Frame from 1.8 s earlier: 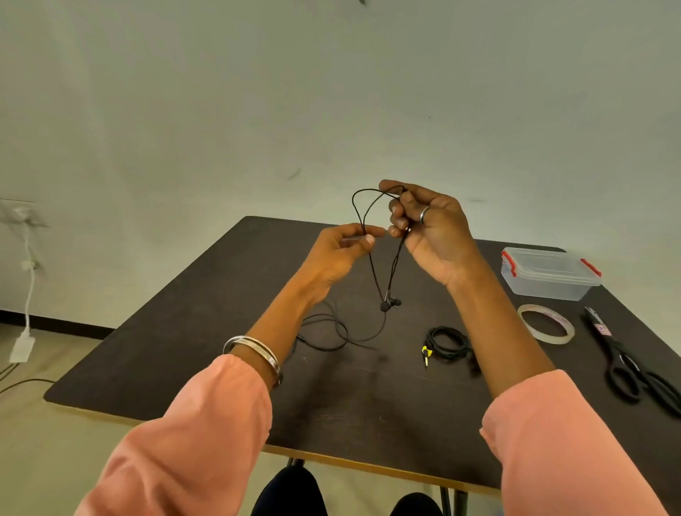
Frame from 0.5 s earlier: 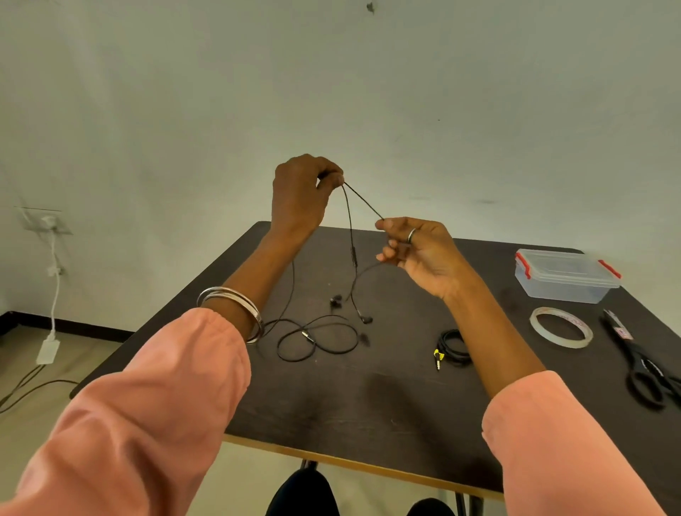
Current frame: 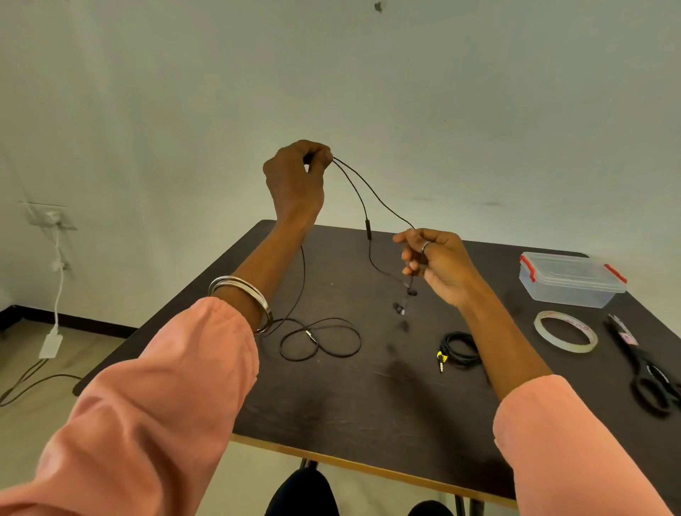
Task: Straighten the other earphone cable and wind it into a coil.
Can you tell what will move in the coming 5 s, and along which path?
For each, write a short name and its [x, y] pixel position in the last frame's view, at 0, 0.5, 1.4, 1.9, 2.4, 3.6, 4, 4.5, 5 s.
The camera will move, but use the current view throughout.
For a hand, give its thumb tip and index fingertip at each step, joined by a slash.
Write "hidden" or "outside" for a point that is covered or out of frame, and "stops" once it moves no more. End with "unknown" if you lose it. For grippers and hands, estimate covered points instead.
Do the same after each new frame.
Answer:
black earphones with straight plug: [346, 275] [318, 275] [336, 286] [357, 302] [379, 285] [379, 291] [369, 295] [369, 296] [392, 291]
left hand: [323, 151]/[326, 150] [348, 169]/[349, 168] [355, 185]/[356, 177] [379, 244]/[374, 231] [345, 248]/[347, 259] [348, 266]/[350, 271] [351, 265]/[350, 274] [357, 266]/[355, 280] [362, 275]/[361, 282]
right hand: [407, 234]/[393, 243] [397, 284]/[400, 252] [393, 237]/[384, 230] [383, 260]/[390, 231] [427, 248]/[424, 250] [445, 252]/[436, 247] [376, 276]/[380, 238] [370, 295]/[370, 265] [436, 269]/[427, 256]

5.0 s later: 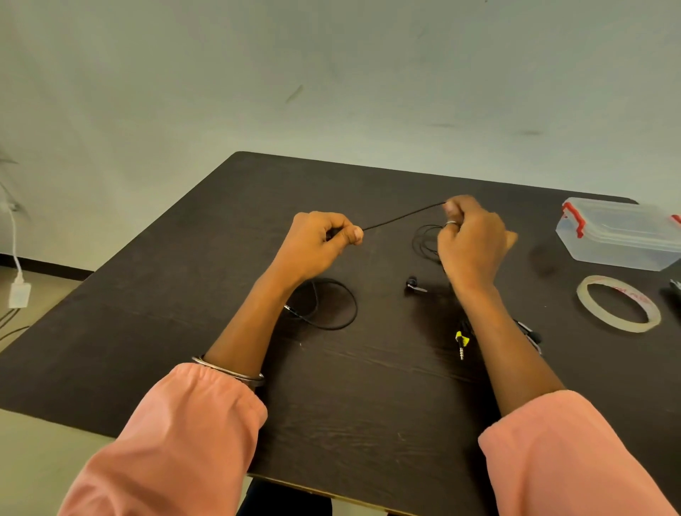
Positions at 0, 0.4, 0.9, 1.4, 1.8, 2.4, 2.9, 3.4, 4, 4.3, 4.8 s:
black earphones with straight plug: [399, 250] [395, 261] [400, 249] [407, 245] [390, 235] [405, 244] [419, 253] [426, 249] [399, 260] [408, 265] [397, 256]
left hand: [360, 228]/[358, 238] [360, 222]/[360, 240] [351, 215]/[352, 234] [344, 209]/[345, 234] [341, 198]/[346, 226] [346, 212]/[351, 234] [355, 229]/[375, 241] [348, 222]/[352, 198] [367, 256]/[376, 221] [384, 276]/[403, 244] [377, 251]/[402, 230]
right hand: [460, 221]/[448, 202] [380, 227]/[375, 229] [414, 239]/[397, 194] [452, 207]/[433, 203] [401, 219]/[406, 165] [446, 218]/[435, 201] [390, 226]/[373, 222] [357, 252]/[352, 252] [374, 231]/[380, 236] [395, 208]/[402, 213] [406, 193]/[398, 200]

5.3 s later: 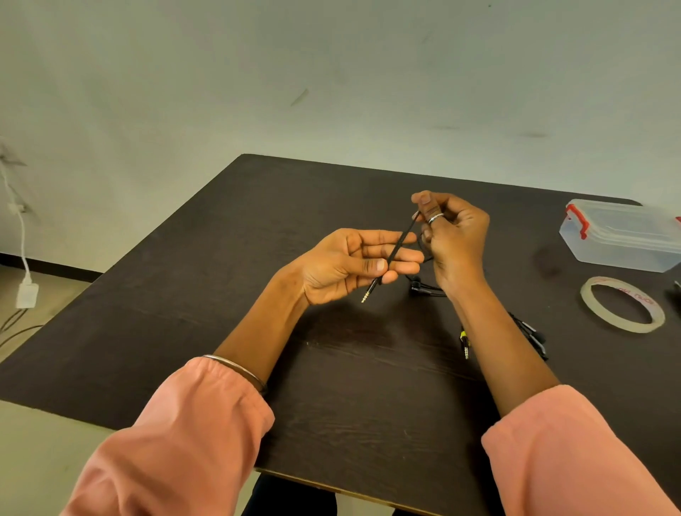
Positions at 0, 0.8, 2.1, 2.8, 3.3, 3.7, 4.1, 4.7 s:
black earphones with straight plug: [402, 260] [366, 240] [367, 241] [394, 258] [403, 258] [365, 223] [333, 231] [376, 258]
left hand: [389, 267]/[414, 239] [335, 217]/[326, 187] [342, 217]/[344, 194] [374, 253]/[396, 226] [390, 249]/[412, 246] [343, 200]/[368, 188] [307, 198]/[319, 193] [370, 233]/[380, 222]
right hand: [423, 194]/[415, 198] [349, 251]/[347, 253] [354, 260]/[354, 263] [394, 211]/[400, 237] [410, 206]/[415, 231] [387, 241]/[377, 248] [343, 263]/[352, 262] [377, 226]/[379, 235]

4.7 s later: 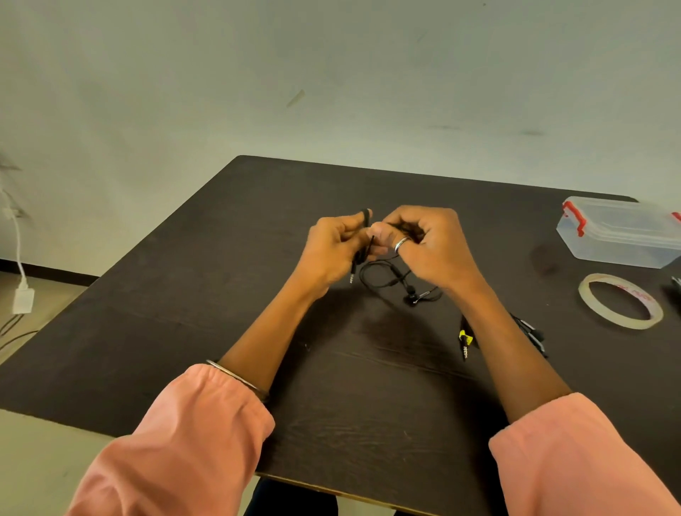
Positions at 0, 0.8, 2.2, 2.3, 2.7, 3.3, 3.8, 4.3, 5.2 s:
black earphones with straight plug: [375, 257] [381, 241] [386, 244] [388, 243] [361, 220] [341, 228] [380, 251] [386, 258] [381, 249]
left hand: [368, 232]/[377, 222] [365, 216]/[392, 213] [371, 238]/[386, 224] [371, 238]/[390, 231] [348, 199]/[378, 199] [337, 215]/[354, 212] [385, 229]/[396, 258] [382, 227]/[389, 248] [367, 221]/[380, 241]
right hand: [375, 225]/[377, 234] [397, 225]/[389, 233] [404, 218]/[401, 202] [405, 217]/[404, 202] [382, 238]/[372, 237] [350, 265]/[347, 268] [389, 238]/[385, 234] [397, 233]/[397, 222] [381, 241]/[379, 236]

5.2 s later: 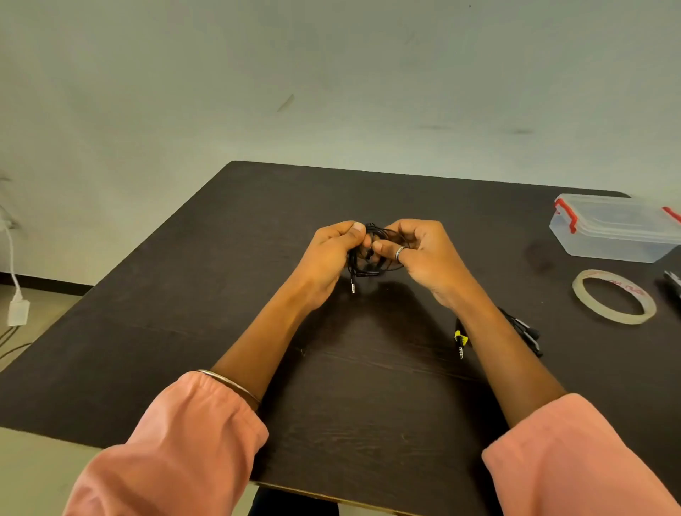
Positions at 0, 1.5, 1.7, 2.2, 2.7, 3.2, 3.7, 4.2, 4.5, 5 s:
black earphones with straight plug: [375, 252] [377, 249] [381, 244] [370, 241] [358, 252] [368, 253] [377, 282] stops
left hand: [359, 225]/[373, 245] [361, 228]/[362, 246] [366, 228]/[363, 239] [350, 218]/[357, 234] [351, 221]/[350, 232] [353, 227]/[358, 239] [365, 258]/[362, 265] [370, 259]/[369, 256] [365, 270]/[364, 261] [365, 274]/[369, 258]
right hand: [374, 244]/[371, 240] [378, 235]/[376, 222] [381, 232]/[376, 219] [391, 227]/[388, 220] [379, 257]/[378, 221] [386, 266]/[371, 243] [405, 272]/[391, 265] [395, 265]/[384, 256] [389, 285]/[379, 265] [396, 282]/[380, 267]

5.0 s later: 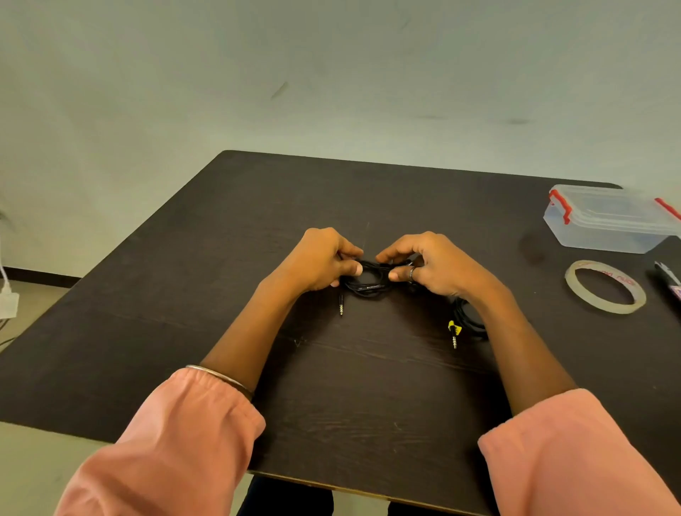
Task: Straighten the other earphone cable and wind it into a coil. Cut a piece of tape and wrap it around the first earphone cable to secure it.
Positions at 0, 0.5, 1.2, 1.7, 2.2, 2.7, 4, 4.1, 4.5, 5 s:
roll of clear tape: [605, 286] [605, 286] [605, 286] [547, 275] [457, 242] [465, 250] [466, 248] [466, 248] [467, 251] [477, 254]
left hand: [359, 265]/[363, 250] [365, 246]/[365, 244] [406, 225]/[416, 222] [483, 254]/[488, 245] [450, 242]/[443, 229] [449, 243]/[445, 247] [442, 226]/[442, 244] [451, 225]/[443, 247] [443, 233]/[444, 241] [444, 229]/[440, 237]
right hand: [391, 274]/[375, 258] [387, 243]/[377, 247] [555, 246]/[547, 245] [577, 304]/[555, 287] [482, 257]/[472, 249] [471, 266]/[467, 258] [466, 254]/[468, 250] [466, 256]/[467, 250] [461, 257]/[465, 248] [464, 257]/[476, 251]

